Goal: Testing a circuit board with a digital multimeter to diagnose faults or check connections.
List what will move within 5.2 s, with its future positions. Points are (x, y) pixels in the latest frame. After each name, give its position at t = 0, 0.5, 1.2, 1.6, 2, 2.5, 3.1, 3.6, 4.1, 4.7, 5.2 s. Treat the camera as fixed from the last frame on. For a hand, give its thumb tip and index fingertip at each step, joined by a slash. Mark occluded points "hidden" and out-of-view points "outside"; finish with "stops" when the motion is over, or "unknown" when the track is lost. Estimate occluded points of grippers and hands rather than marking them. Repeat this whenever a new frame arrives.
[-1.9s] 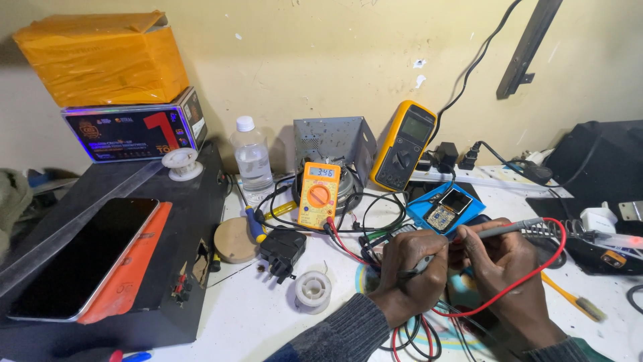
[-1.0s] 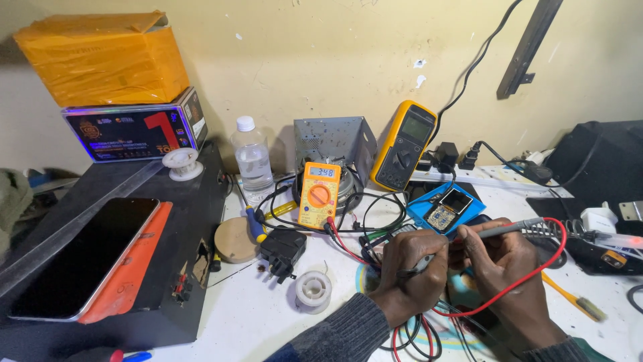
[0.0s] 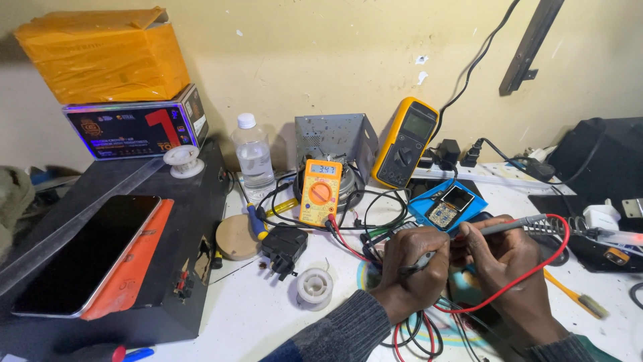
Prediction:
grey multimeter probe with black lead: (423, 261) (424, 261) (424, 261) (424, 261) (424, 260) (424, 261) (423, 261) (422, 261) (414, 251) (413, 238) (413, 234)
left hand: (446, 247)/(428, 264) (446, 247)/(427, 264) (447, 246)/(429, 263) (446, 246)/(426, 264) (447, 248)/(426, 264) (446, 248)/(426, 263) (445, 248)/(428, 263) (446, 246)/(427, 264) (437, 245)/(426, 261) (431, 245)/(431, 261) (431, 245)/(431, 259)

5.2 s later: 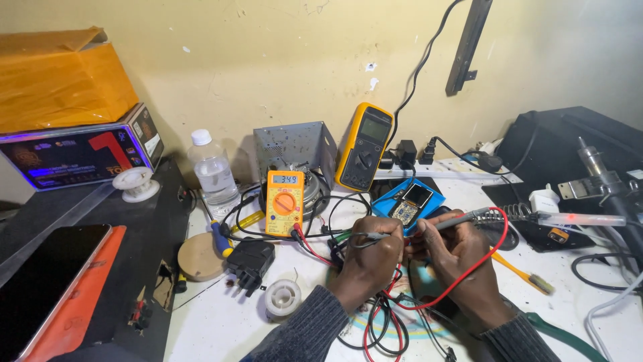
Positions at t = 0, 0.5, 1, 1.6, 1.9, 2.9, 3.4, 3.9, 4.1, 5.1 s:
grey multimeter probe with red lead: (451, 221) (479, 217) (478, 219) (474, 219) (457, 217) (450, 218) stops
right hand: (422, 223)/(424, 231) (452, 209)/(451, 218) (451, 211)/(453, 217) (445, 212)/(444, 221) (430, 217)/(428, 224) (420, 223)/(422, 229) stops

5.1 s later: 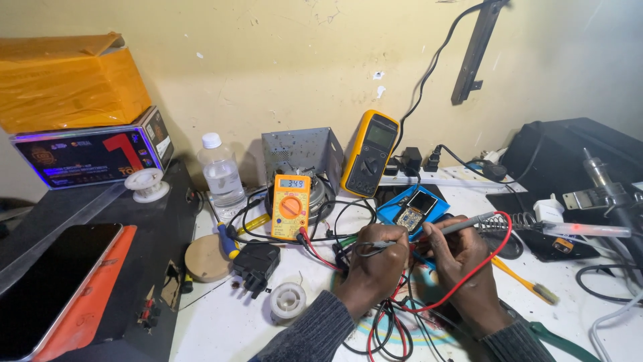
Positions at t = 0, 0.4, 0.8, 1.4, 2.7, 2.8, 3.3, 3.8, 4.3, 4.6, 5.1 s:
grey multimeter probe with red lead: (457, 226) (458, 227) (460, 230) (459, 234) (454, 241) (454, 241) (455, 242) (454, 247) (453, 261) stops
right hand: (427, 228)/(428, 232) (427, 229)/(427, 234) (427, 230)/(429, 237) (427, 233)/(428, 240) (432, 234)/(434, 251) (432, 234)/(432, 251) (432, 234)/(434, 252) (431, 240)/(432, 250) (427, 251)/(438, 262) (426, 252)/(432, 260) (428, 254)/(431, 258)

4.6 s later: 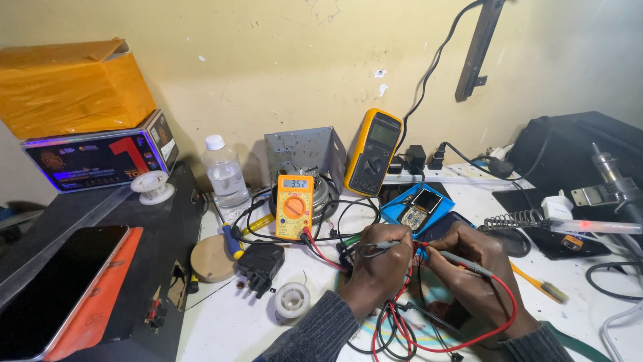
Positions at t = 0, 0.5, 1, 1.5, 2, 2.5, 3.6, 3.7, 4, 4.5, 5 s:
right hand: (430, 251)/(436, 259) (432, 253)/(436, 257) (432, 252)/(439, 259) (431, 252)/(452, 260) (432, 252)/(446, 261) stops

